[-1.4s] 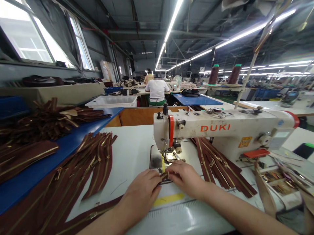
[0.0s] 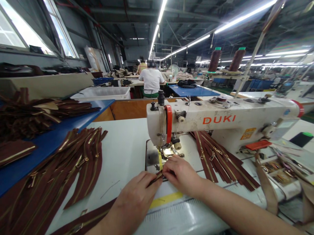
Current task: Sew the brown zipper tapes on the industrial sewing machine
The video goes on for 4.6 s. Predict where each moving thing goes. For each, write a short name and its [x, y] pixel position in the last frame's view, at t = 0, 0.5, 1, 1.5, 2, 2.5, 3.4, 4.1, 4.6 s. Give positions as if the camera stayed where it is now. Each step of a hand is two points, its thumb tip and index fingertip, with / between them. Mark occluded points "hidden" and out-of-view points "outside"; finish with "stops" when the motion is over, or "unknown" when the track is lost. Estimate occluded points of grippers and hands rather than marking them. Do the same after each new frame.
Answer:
brown zipper tape with brass teeth: [107, 209] [107, 209] [167, 210] [162, 205] [163, 197] [162, 190] [163, 192] [164, 192] [164, 195]
left hand: [155, 187]/[164, 184] [151, 186]/[162, 181] [160, 179]/[167, 184] [154, 187]/[166, 176] [153, 179]/[166, 171] [154, 172]/[165, 165] [159, 169]/[167, 164] [159, 168]/[166, 166] [156, 172]/[165, 165]
right hand: [165, 172]/[165, 177] [164, 172]/[165, 176] [167, 173]/[164, 174] [166, 176]/[163, 176] [166, 169]/[164, 168] [166, 165]/[165, 166] [168, 167]/[166, 170] [167, 167]/[167, 171] [170, 168]/[168, 172]

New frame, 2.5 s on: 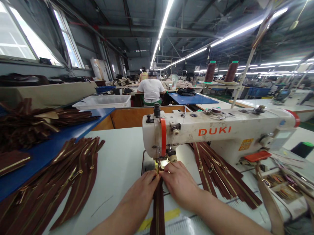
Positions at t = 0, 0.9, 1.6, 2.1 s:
left hand: [151, 187]/[162, 179] [155, 183]/[164, 177] [155, 182]/[163, 180] [152, 187]/[162, 178]
right hand: [163, 179]/[161, 179] [164, 180]/[163, 184] [164, 181]/[163, 185] [167, 182]/[165, 187]

